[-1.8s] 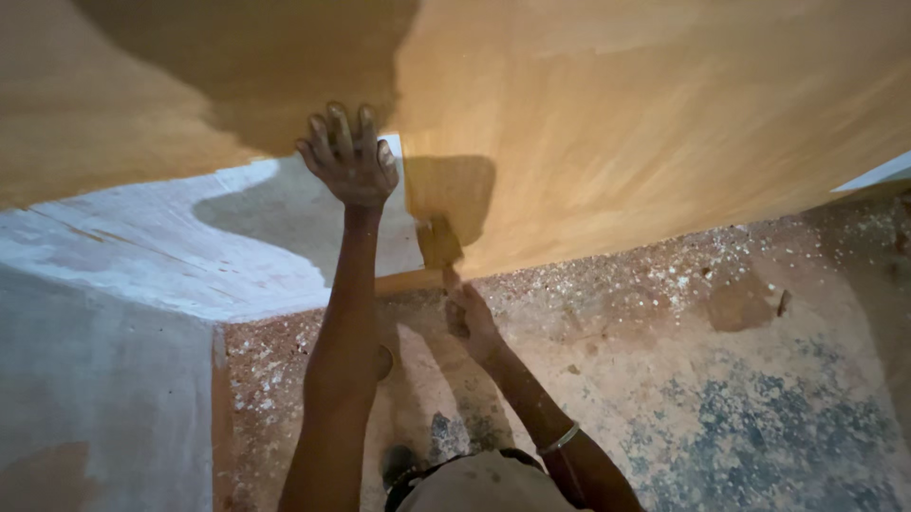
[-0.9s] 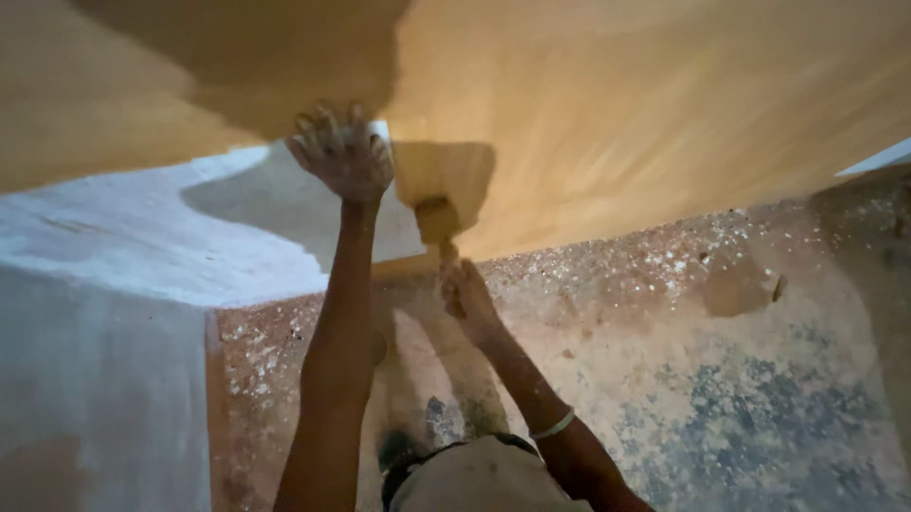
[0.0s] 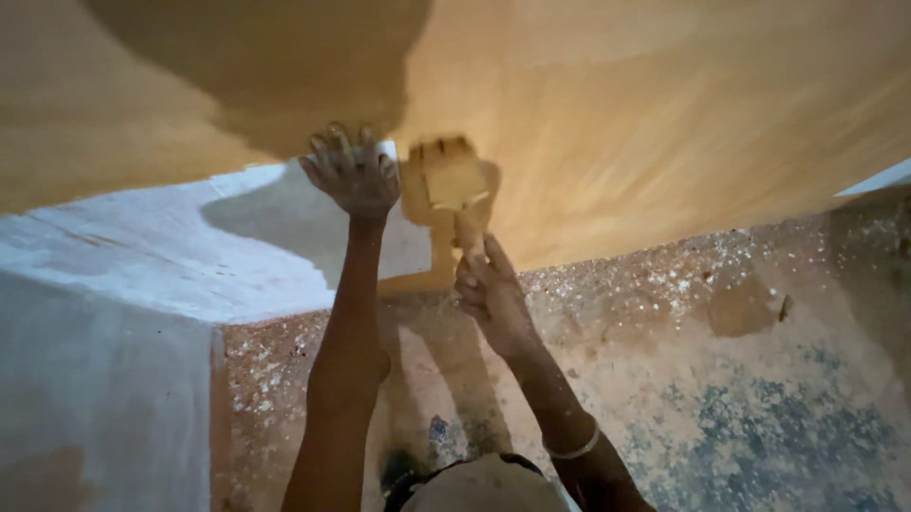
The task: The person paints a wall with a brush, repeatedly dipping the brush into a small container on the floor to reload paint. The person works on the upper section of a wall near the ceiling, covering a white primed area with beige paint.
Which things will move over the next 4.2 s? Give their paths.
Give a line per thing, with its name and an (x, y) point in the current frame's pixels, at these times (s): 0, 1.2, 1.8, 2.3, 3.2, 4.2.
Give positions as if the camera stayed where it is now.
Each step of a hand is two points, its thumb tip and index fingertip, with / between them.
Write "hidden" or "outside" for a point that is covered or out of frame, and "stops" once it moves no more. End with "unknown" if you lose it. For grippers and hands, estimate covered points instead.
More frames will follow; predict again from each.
wide paint-covered brush: (461, 196) (437, 274) (446, 214) (451, 217) (466, 189) (463, 215)
left hand: (383, 160)/(365, 129) (385, 169)/(363, 134) (387, 166)/(369, 135) (386, 167)/(364, 135) (383, 166)/(365, 136) (376, 206)/(387, 164)
right hand: (475, 263)/(463, 249) (447, 300)/(442, 303) (461, 272)/(461, 256) (471, 261)/(455, 265) (482, 259)/(482, 252) (483, 262)/(472, 267)

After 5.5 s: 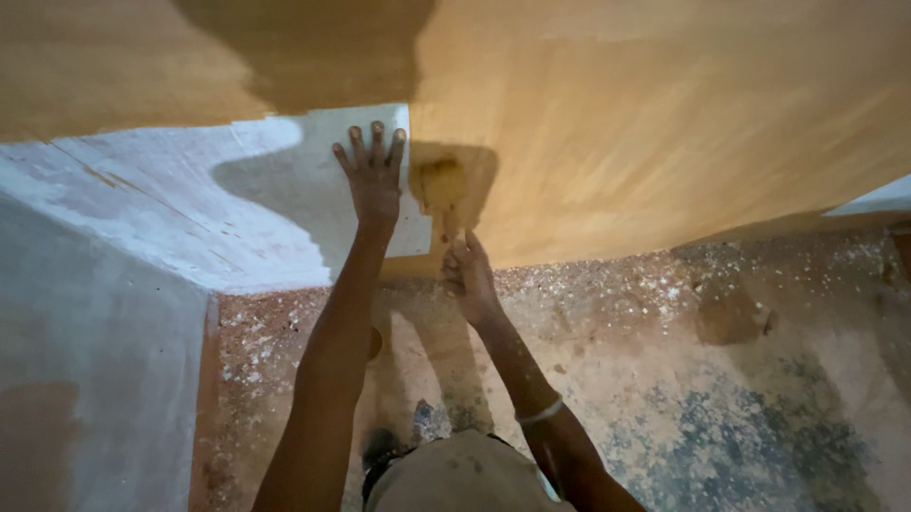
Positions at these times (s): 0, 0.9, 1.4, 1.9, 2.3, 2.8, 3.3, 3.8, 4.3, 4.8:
wide paint-covered brush: (447, 201) (458, 184) (438, 242) (435, 247) (445, 204) (435, 265) (434, 218) (446, 203) (435, 266) (437, 212)
right hand: (458, 248)/(455, 249) (468, 242)/(456, 240) (454, 261)/(447, 276) (441, 278)/(442, 284) (455, 257)/(454, 258) (439, 270)/(434, 279) (444, 266)/(441, 262) (464, 246)/(454, 259) (437, 283)/(434, 287) (447, 263)/(448, 258)

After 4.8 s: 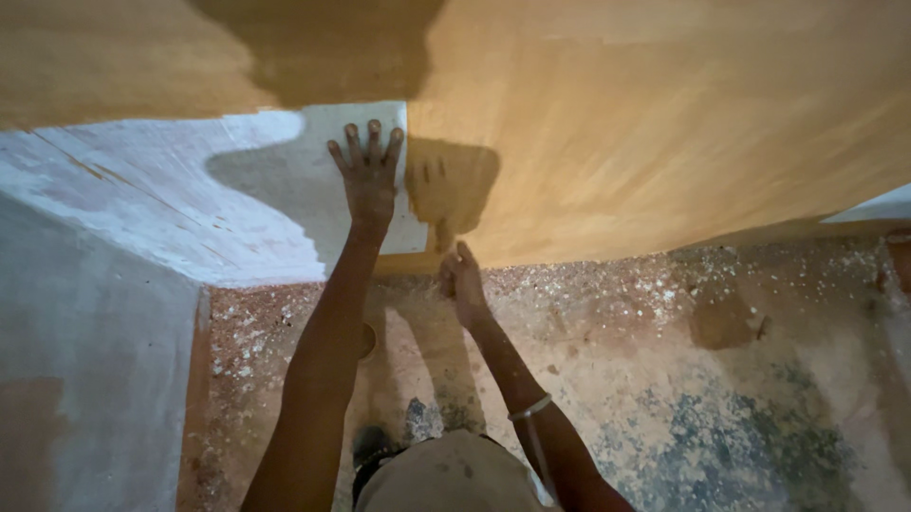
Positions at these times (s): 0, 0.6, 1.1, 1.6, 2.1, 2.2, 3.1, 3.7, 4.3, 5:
wide paint-covered brush: (437, 206) (452, 182) (435, 237) (439, 213) (453, 180) (446, 186) (437, 215) (452, 171) (440, 210) (441, 223)
left hand: (382, 164)/(396, 129) (386, 169)/(399, 128) (386, 164)/(401, 131) (393, 178)/(398, 131) (384, 169)/(397, 132) (386, 172)/(398, 133) (382, 167)/(396, 131) (382, 166)/(394, 133) (388, 170)/(397, 136) (395, 179)/(401, 139)
right hand: (447, 258)/(448, 253) (460, 241)/(450, 236) (448, 260)/(443, 273) (458, 251)/(448, 265) (468, 240)/(456, 242) (462, 243)/(452, 245) (455, 251)/(446, 263) (464, 232)/(461, 236) (466, 244)/(459, 263) (454, 251)/(454, 260)

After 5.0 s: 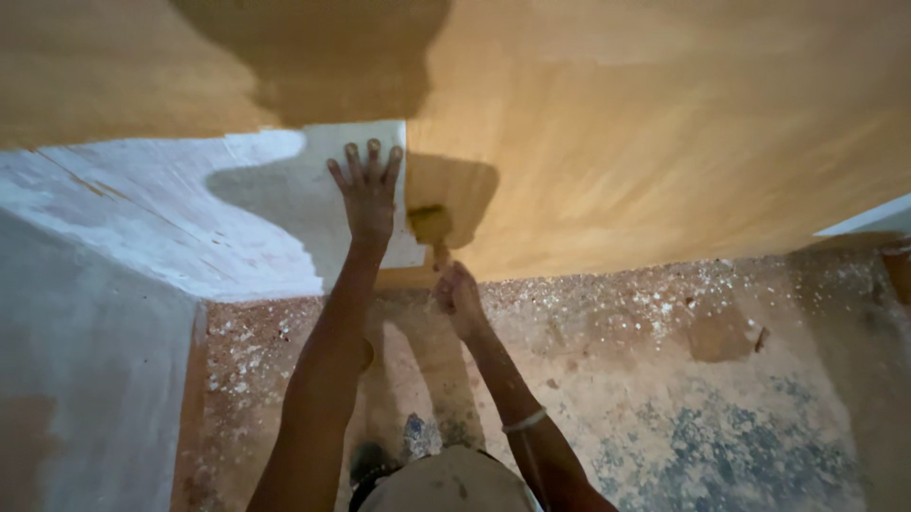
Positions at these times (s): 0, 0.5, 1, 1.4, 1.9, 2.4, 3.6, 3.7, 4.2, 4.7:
wide paint-covered brush: (434, 235) (432, 246) (450, 184) (432, 270) (460, 183) (429, 243) (381, 343) stops
left hand: (388, 190)/(395, 151) (369, 176)/(393, 146) (375, 176)/(391, 146) (374, 176)/(394, 147) (373, 174)/(394, 145) (377, 175)/(391, 149) (352, 374)/(340, 370) (359, 376)/(347, 373) (371, 375)/(357, 372) (369, 377)/(353, 372)
right hand: (447, 262)/(447, 271) (444, 273)/(438, 288) (460, 251)/(457, 249) (439, 291)/(435, 297) (465, 246)/(456, 241) (441, 263)/(437, 276) (408, 344)/(410, 337) (390, 343)/(382, 336) stops

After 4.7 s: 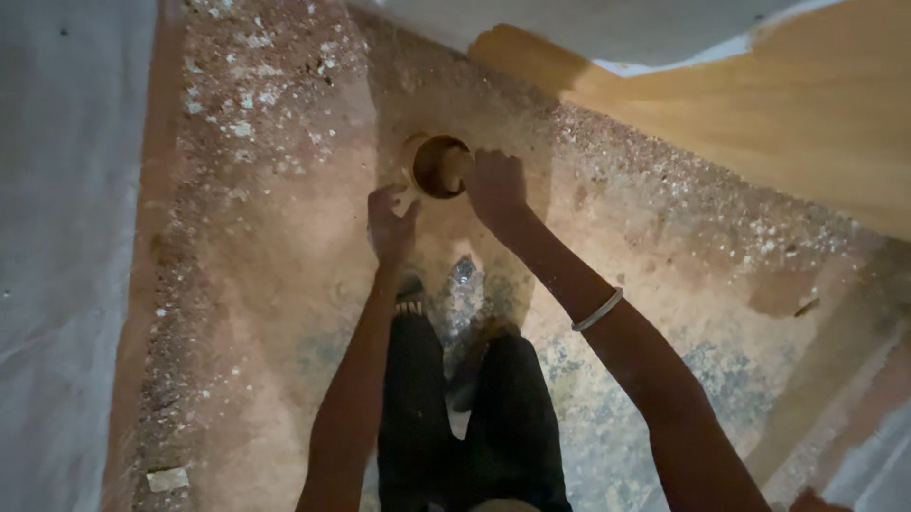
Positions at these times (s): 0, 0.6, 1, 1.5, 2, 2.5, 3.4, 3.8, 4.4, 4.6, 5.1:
wide paint-covered brush: (455, 168) (469, 193) (474, 201) (465, 192) (490, 210) (473, 199) (492, 210) (590, 139) (760, 91) (663, 72) (877, 37)
left hand: (419, 205)/(401, 188) (426, 202)/(398, 173) (419, 201)/(384, 167) (421, 202)/(387, 171) (420, 204)/(385, 175) (416, 205)/(383, 180) (405, 208)/(380, 183) (552, 110)/(606, 69) (614, 4)/outside outside outside
right hand: (472, 179)/(470, 171) (507, 223)/(489, 199) (519, 237)/(499, 212) (509, 219)/(497, 198) (531, 236)/(520, 218) (513, 237)/(502, 219) (510, 262)/(517, 235) (573, 195)/(574, 185) (708, 186)/(728, 150) (644, 144)/(620, 138) (821, 154)/(782, 123)

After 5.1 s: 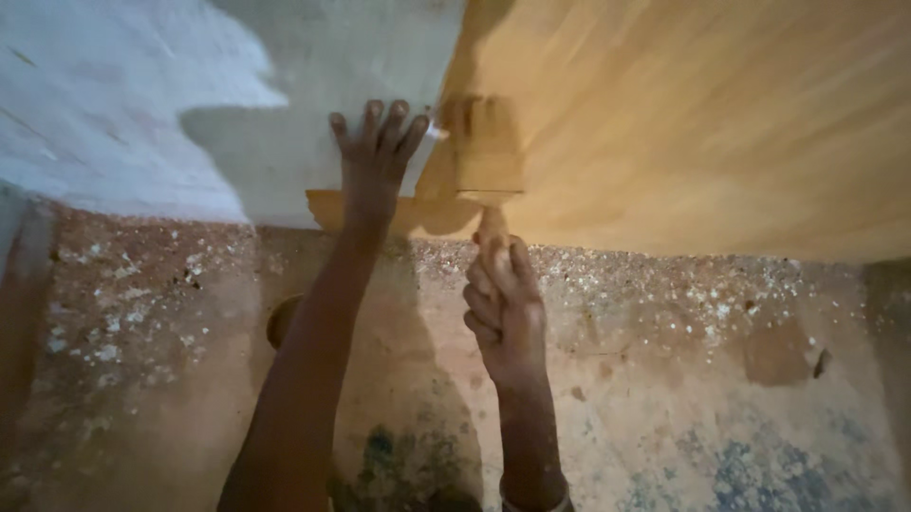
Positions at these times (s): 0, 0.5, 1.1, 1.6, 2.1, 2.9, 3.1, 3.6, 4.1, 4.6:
wide paint-covered brush: (490, 179) (431, 259) (458, 208) (492, 194) (427, 263) (436, 265) (469, 213) (441, 263) (494, 173) (434, 233)
left hand: (376, 137)/(419, 114) (386, 145)/(423, 115) (374, 166)/(425, 123) (418, 157)/(393, 117) (384, 159)/(427, 126) (386, 162)/(421, 130) (364, 170)/(409, 127) (377, 153)/(399, 130) (361, 170)/(387, 139) (377, 154)/(395, 131)
right hand: (510, 257)/(484, 245) (446, 290)/(434, 297) (477, 262)/(453, 273) (501, 272)/(487, 255) (434, 291)/(423, 293) (451, 292)/(437, 293) (491, 278)/(483, 258) (454, 288)/(436, 291) (479, 252)/(481, 226) (445, 267)/(438, 262)

